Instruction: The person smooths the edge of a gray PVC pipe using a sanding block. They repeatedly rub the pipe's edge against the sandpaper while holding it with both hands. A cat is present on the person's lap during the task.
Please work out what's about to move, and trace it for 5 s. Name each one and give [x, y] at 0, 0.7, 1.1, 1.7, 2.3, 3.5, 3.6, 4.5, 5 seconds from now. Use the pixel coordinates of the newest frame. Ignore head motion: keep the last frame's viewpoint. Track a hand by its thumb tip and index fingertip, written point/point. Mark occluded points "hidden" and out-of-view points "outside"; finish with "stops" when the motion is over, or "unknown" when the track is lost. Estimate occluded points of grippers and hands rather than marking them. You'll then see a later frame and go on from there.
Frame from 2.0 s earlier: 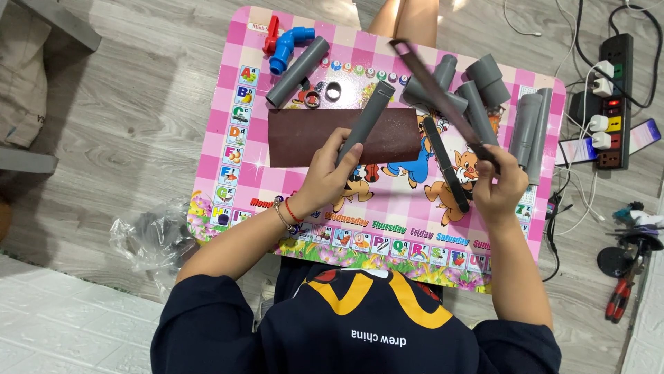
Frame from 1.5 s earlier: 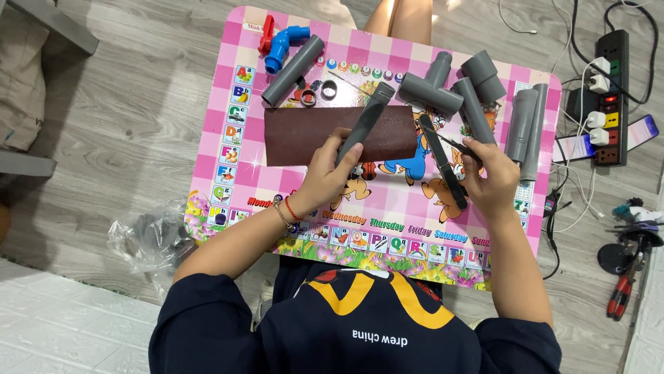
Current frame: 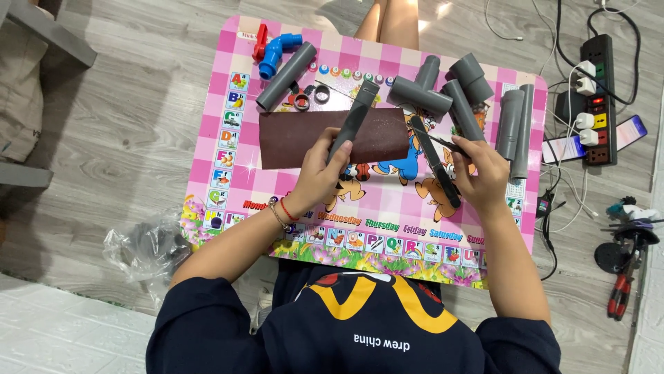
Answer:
short gray PVC pipe: [353, 123] [353, 126] [352, 127] [351, 126] [349, 128] [350, 127] [350, 127] [354, 133] [358, 146]
hacksaw blade with black handle: [394, 117] [404, 113] [404, 115] [403, 116] [402, 114] [401, 114] [401, 114] [404, 120] [407, 136]
left hand: [346, 143]/[354, 138] [347, 146]/[356, 139] [347, 147]/[355, 142] [348, 147]/[353, 143] [354, 151]/[355, 142] [352, 149]/[355, 143] [352, 149]/[355, 144] [351, 150]/[354, 149] [363, 167]/[363, 156]
right hand: [456, 148]/[451, 136] [460, 147]/[457, 135] [459, 147]/[456, 135] [456, 147]/[453, 135] [455, 147]/[453, 136] [447, 147]/[450, 136] [447, 147]/[450, 136] [450, 148]/[451, 143] [457, 141]/[467, 166]

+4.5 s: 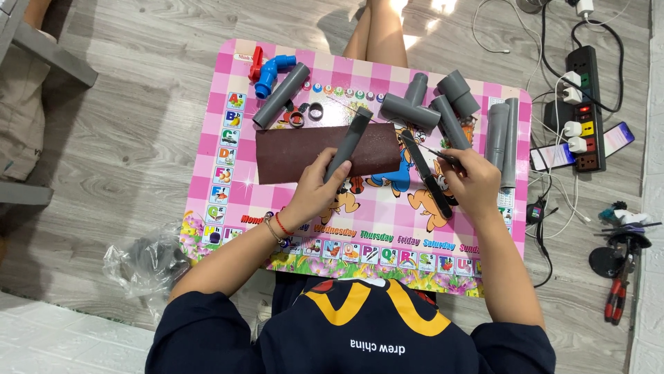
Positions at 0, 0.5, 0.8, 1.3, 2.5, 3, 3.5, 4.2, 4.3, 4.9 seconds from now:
short gray PVC pipe: [348, 145] [352, 158] [356, 164] [298, 136] [336, 137] [314, 125] [294, 150] [312, 153] [319, 152] [274, 190]
hacksaw blade with black handle: [396, 132] [400, 147] [401, 150] [445, 133] [422, 89] [411, 114] [406, 103] [423, 126] [427, 117] [389, 135]
left hand: [345, 162]/[349, 161] [358, 178]/[357, 168] [362, 185]/[361, 179] [319, 156]/[317, 153] [347, 146]/[345, 147] [327, 133]/[326, 134] [315, 145]/[310, 135] [325, 139]/[318, 136] [328, 138]/[320, 134] [296, 179]/[287, 183]
right hand: [441, 158]/[442, 154] [448, 152]/[459, 175] [459, 149]/[462, 176] [486, 143]/[485, 168] [474, 134]/[476, 121] [463, 147]/[452, 134] [467, 138]/[463, 129] [466, 162]/[471, 149] [469, 163]/[478, 148] [435, 167]/[434, 163]

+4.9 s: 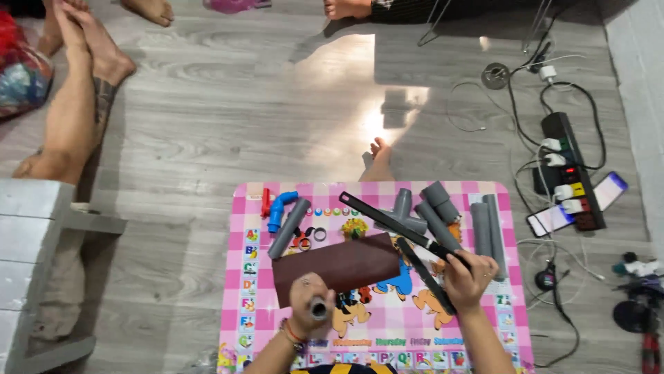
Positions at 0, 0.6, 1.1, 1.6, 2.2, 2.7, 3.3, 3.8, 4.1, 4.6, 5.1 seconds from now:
short gray PVC pipe: [316, 305] [310, 278] [300, 322] [236, 350] [235, 348] [260, 320] [243, 316] [235, 318] [248, 298] [375, 264] [372, 263]
hacksaw blade with black handle: [405, 231] [413, 247] [398, 267] [390, 262] [398, 273] [441, 270] [477, 270] [496, 266] [493, 262] [362, 248] [374, 245]
left hand: [333, 292]/[326, 299] [322, 284]/[306, 280] [314, 313]/[304, 308] [243, 341]/[229, 327] [243, 335]/[249, 331] [268, 309]/[266, 313] [243, 306]/[248, 308] [234, 307]/[241, 309] [259, 294]/[257, 288] [385, 274]/[383, 267] [383, 261]/[381, 254]
right hand: [450, 257]/[449, 257] [466, 271]/[468, 271] [454, 277]/[455, 279] [444, 275]/[445, 273] [457, 287]/[455, 274] [495, 300]/[495, 287] [510, 318]/[514, 305] [512, 316]/[510, 307] [513, 302]/[517, 289] [427, 265]/[419, 253] [430, 256]/[424, 247]

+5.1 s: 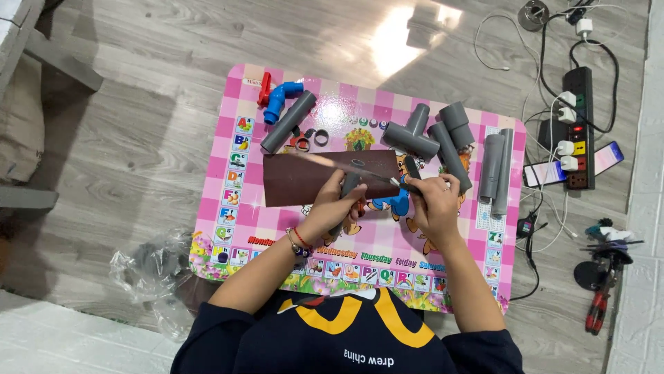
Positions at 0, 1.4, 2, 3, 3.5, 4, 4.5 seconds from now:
short gray PVC pipe: [350, 188] [353, 185] [350, 185] [353, 197] [357, 190] [362, 193] [361, 211]
hacksaw blade with black handle: [355, 170] [373, 174] [371, 174] [376, 170] [379, 176] [375, 179] [405, 146]
left hand: [363, 186]/[362, 180] [358, 184]/[359, 185] [359, 187]/[355, 181] [352, 184]/[364, 173] [359, 192]/[364, 172] [365, 195]/[373, 180] [362, 192]/[379, 201]
right hand: [412, 187]/[408, 177] [421, 186]/[416, 179] [425, 188]/[425, 185] [428, 185]/[429, 183] [435, 182]/[436, 177] [439, 182]/[438, 177] [444, 185]/[445, 174]

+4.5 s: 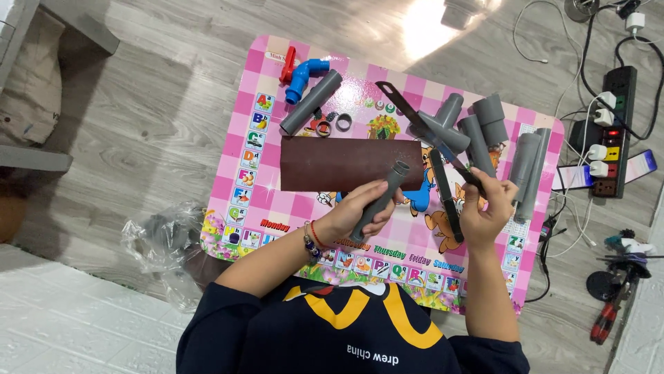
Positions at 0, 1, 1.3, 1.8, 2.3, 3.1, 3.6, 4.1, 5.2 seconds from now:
hacksaw blade with black handle: [431, 135] [390, 178] [393, 171] [387, 169] [395, 166] [387, 172] [394, 166] [383, 170] [377, 177]
left hand: [380, 181]/[397, 192] [376, 185]/[397, 188] [379, 181]/[399, 184] [382, 181]/[397, 188] [374, 175]/[392, 178] [386, 184]/[399, 194] [373, 173]/[389, 184] [378, 178]/[393, 189] [381, 189]/[400, 191]
right hand: [470, 181]/[471, 169] [454, 198]/[458, 184] [455, 191]/[461, 183] [443, 185]/[447, 179] [451, 181]/[455, 176] [444, 182]/[443, 177] [455, 182]/[457, 176] [456, 180]/[454, 181] [452, 183]/[447, 183]

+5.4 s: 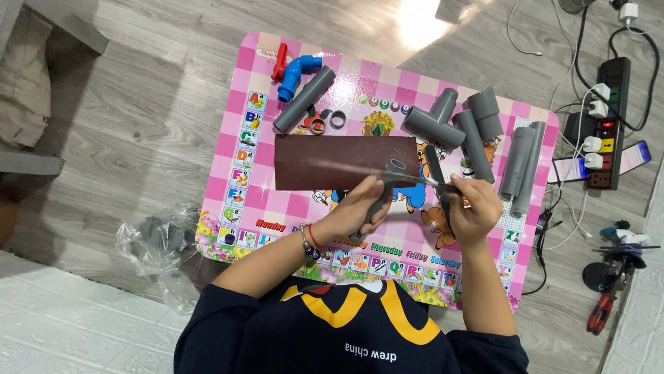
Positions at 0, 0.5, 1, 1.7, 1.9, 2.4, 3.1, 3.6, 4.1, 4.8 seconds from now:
short gray PVC pipe: [378, 199] [371, 195] [370, 193] [373, 188] [383, 196] [374, 188] [380, 193] [371, 193] [370, 193] [367, 180]
hacksaw blade with black handle: [386, 176] [388, 167] [392, 169] [383, 177] [376, 194] [386, 177] [377, 179] [441, 134] [386, 169] [384, 168]
left hand: [375, 187]/[393, 176] [368, 173]/[390, 184] [367, 173]/[388, 188] [375, 176]/[375, 209] [385, 184]/[384, 210] [378, 178]/[374, 218] [380, 182]/[381, 214] [364, 172]/[386, 185] [366, 174]/[385, 188] [371, 177]/[374, 188]
right hand: [451, 186]/[453, 174] [447, 187]/[450, 176] [451, 185]/[456, 174] [449, 174]/[447, 169] [448, 176]/[438, 174] [462, 177]/[445, 172] [453, 181]/[440, 177] [464, 183]/[464, 175] [455, 185]/[448, 176] [452, 176]/[444, 173]

